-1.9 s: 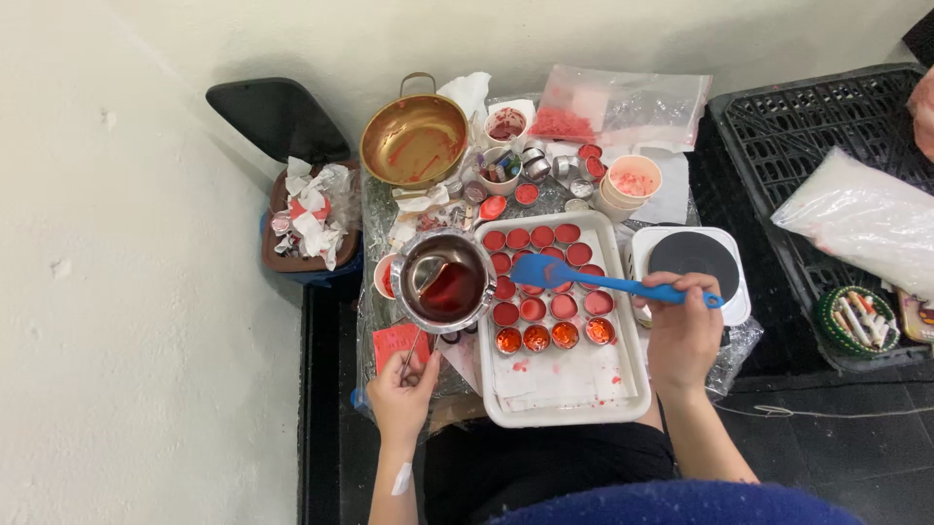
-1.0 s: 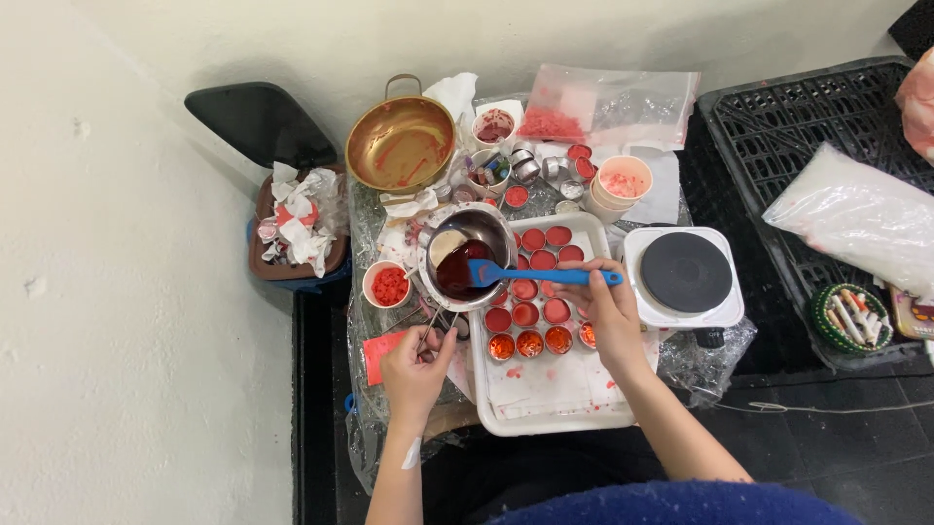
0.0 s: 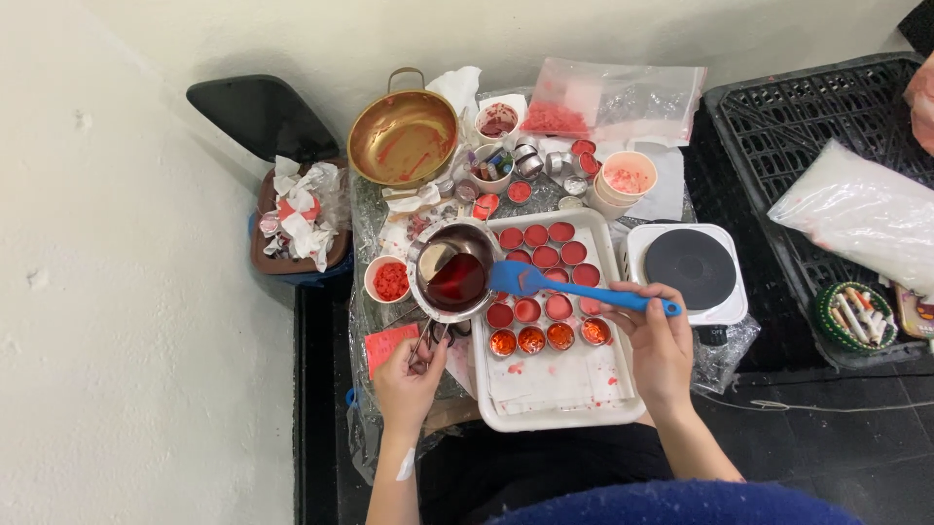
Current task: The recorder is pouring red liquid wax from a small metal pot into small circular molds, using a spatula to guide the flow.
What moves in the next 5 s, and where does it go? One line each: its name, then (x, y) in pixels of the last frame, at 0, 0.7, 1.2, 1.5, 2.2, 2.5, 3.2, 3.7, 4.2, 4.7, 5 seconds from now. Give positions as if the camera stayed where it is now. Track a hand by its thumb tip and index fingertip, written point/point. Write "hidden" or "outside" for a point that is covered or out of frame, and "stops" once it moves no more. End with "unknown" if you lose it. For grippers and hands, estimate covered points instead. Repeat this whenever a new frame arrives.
blue silicone spatula: (584, 292) (595, 327) (581, 324) (582, 318) (538, 301) (570, 311) (588, 329) (568, 331) (563, 332) (552, 339) (565, 344)
right hand: (656, 302)/(643, 293) (664, 352)/(651, 337) (645, 349)/(633, 336) (645, 342)/(637, 329) (601, 307)/(590, 302) (639, 323)/(625, 314) (642, 353)/(631, 340) (611, 353)/(604, 341) (597, 360)/(595, 346) (582, 375)/(577, 362) (600, 381)/(594, 369)

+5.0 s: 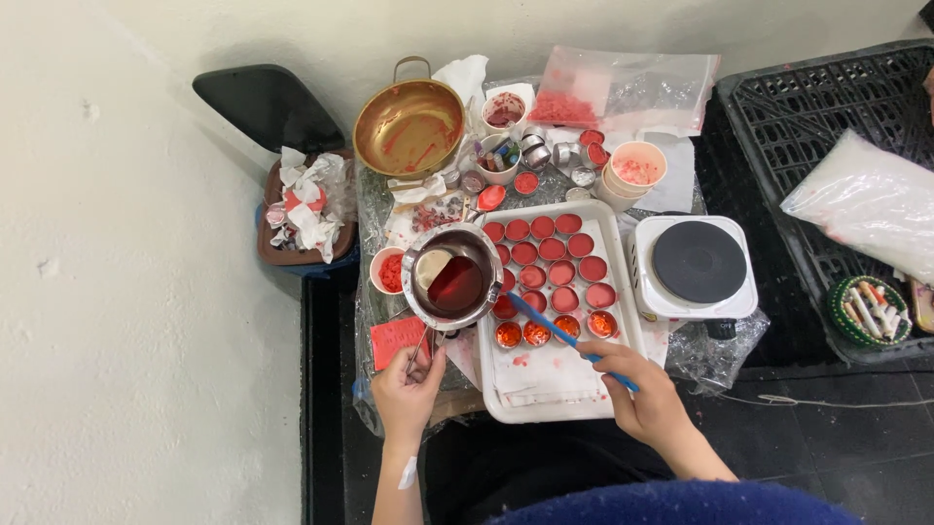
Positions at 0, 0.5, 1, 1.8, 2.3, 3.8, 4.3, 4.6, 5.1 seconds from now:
blue silicone spatula: (569, 340) (573, 324) (578, 323) (559, 306) (558, 305) (646, 320) (638, 329) (635, 332) (625, 334)
right hand: (604, 377)/(599, 365) (614, 343)/(612, 331) (623, 333)/(618, 325) (590, 325)/(580, 310) (595, 307)/(589, 299) (697, 343)/(694, 332) (679, 357)/(677, 348) (668, 365)/(669, 355) (660, 364)/(658, 354)

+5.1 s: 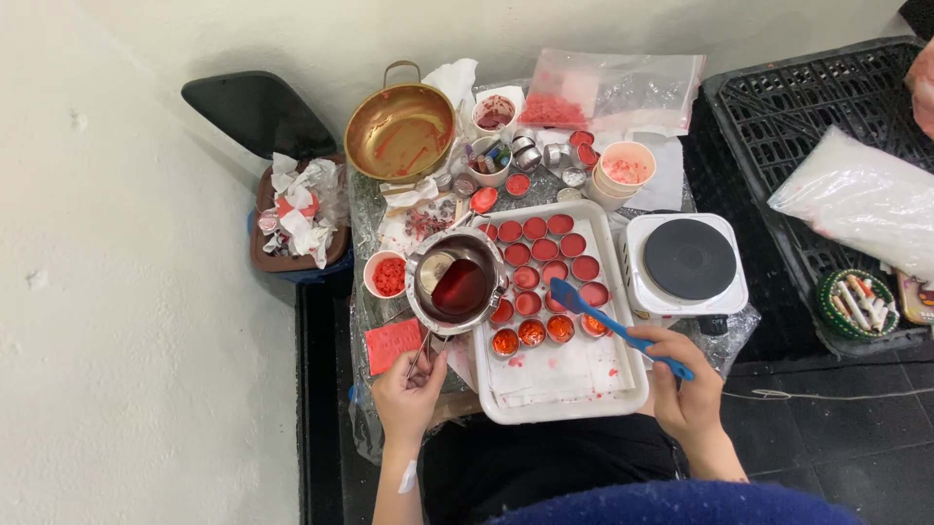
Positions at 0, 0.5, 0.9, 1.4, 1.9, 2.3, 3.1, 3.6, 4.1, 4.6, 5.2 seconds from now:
blue silicone spatula: (619, 328) (649, 327) (661, 331) (669, 333) (687, 332) (673, 332) (667, 333) (656, 327) (665, 329) (664, 328) (698, 319)
right hand: (654, 357)/(652, 347) (696, 368)/(699, 353) (699, 367)/(701, 356) (707, 367)/(709, 359) (733, 374)/(736, 361) (715, 365)/(716, 354) (706, 363)/(710, 354) (691, 358)/(695, 349) (701, 358)/(704, 352) (697, 357)/(702, 350) (751, 372)/(760, 356)

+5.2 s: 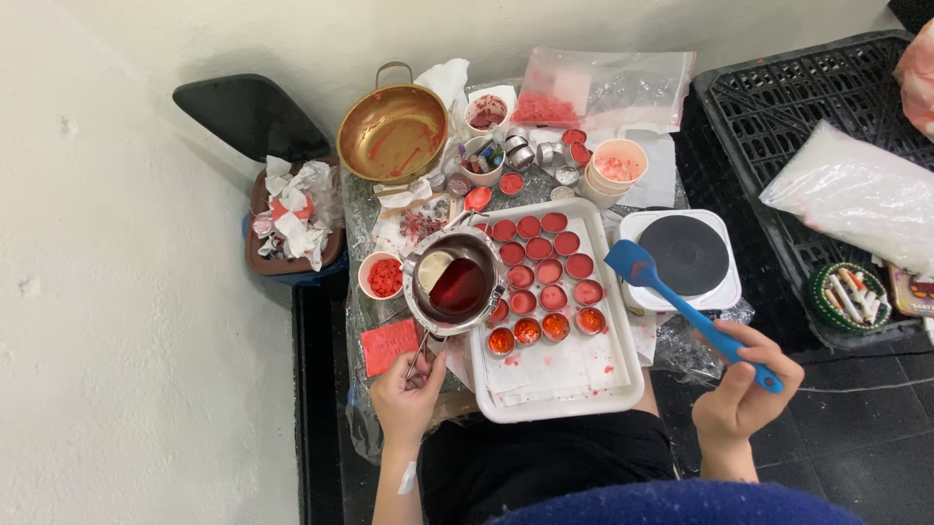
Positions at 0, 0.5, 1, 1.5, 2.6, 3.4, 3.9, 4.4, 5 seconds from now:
small steel melting pot: (454, 283) (458, 286) (461, 291) (461, 297) (464, 306) (462, 309) (468, 307) (486, 299) (487, 299)
blue silicone spatula: (690, 314) (684, 327) (591, 306) (544, 309) (597, 337) (570, 330) (543, 320) (629, 336) (636, 359)
left hand: (443, 355)/(428, 370) (444, 359)/(430, 374) (444, 366)/(429, 379) (441, 370)/(422, 386) (438, 378)/(421, 384) (436, 382)/(419, 390) (442, 377)/(424, 385) (459, 369)/(441, 378) (460, 369)/(444, 377)
right hand: (744, 365)/(753, 350) (765, 349)/(759, 347) (659, 335)/(657, 319) (587, 334)/(581, 324) (673, 359)/(656, 346) (626, 357)/(618, 349) (615, 320)/(600, 319) (708, 372)/(695, 355) (719, 409)/(708, 390)

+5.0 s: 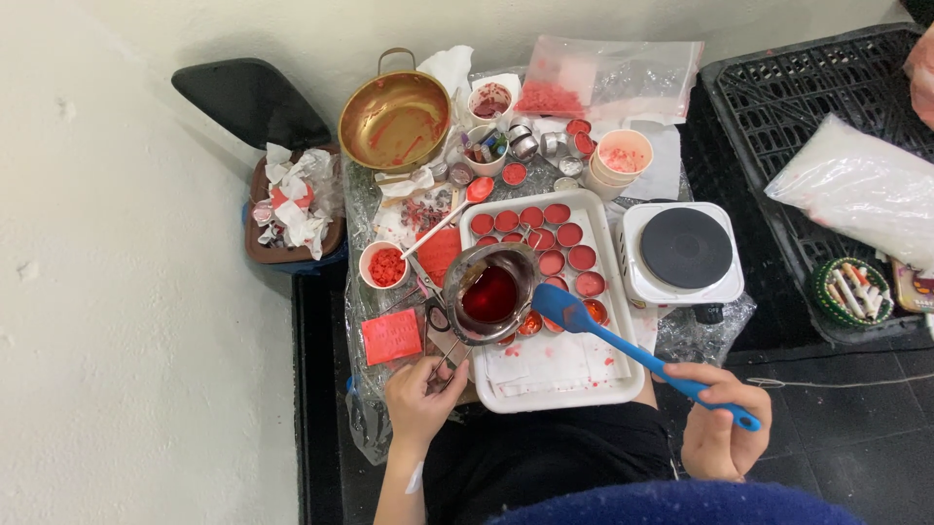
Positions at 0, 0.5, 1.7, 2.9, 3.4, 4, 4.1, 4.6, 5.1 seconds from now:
small steel melting pot: (490, 293) (492, 295) (522, 291) (523, 290) (522, 288) (532, 294) (535, 295) (525, 285) (524, 285)
blue silicone spatula: (641, 356) (591, 324) (663, 348) (615, 329) (658, 343) (633, 337) (623, 336) (628, 330) (665, 356)
left hand: (462, 363)/(446, 371) (464, 363)/(446, 372) (490, 359)/(469, 367) (492, 359)/(471, 368) (488, 357)/(468, 368) (495, 364)/(472, 375) (496, 362)/(474, 373) (492, 354)/(470, 364) (493, 354)/(472, 363)
right hand: (725, 408)/(713, 389) (640, 361)/(634, 347) (743, 387)/(730, 366) (692, 352)/(679, 339) (735, 383)/(724, 367) (695, 371)/(689, 360) (676, 368)/(670, 356) (717, 356)/(699, 346) (743, 400)/(734, 384)

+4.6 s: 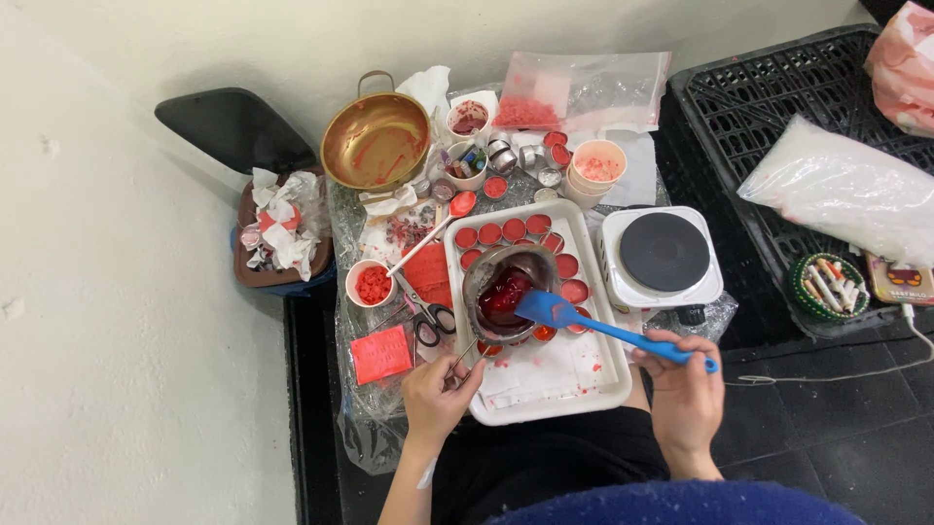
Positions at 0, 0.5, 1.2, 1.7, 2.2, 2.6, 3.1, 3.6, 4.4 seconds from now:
small steel melting pot: (511, 293) (510, 293) (516, 291) (551, 278) (558, 282) (558, 285) (561, 287) (553, 285) (551, 285)
blue silicone spatula: (613, 332) (650, 357) (609, 328) (647, 322) (691, 356) (685, 361) (646, 334) (694, 351) (667, 328)
left hand: (481, 362)/(460, 374) (483, 363)/(462, 373) (487, 358)/(465, 368) (516, 345)/(495, 353) (521, 346)/(501, 356) (519, 348)/(499, 360) (521, 349)/(501, 361) (513, 347)/(493, 360) (514, 349)/(493, 358)
right hand: (699, 354)/(682, 346) (725, 396)/(717, 380) (657, 356)/(651, 345) (727, 352)/(714, 340) (764, 402)/(758, 384) (754, 406)/(746, 391) (707, 360)/(693, 346) (779, 397)/(773, 375) (728, 370)/(722, 356)

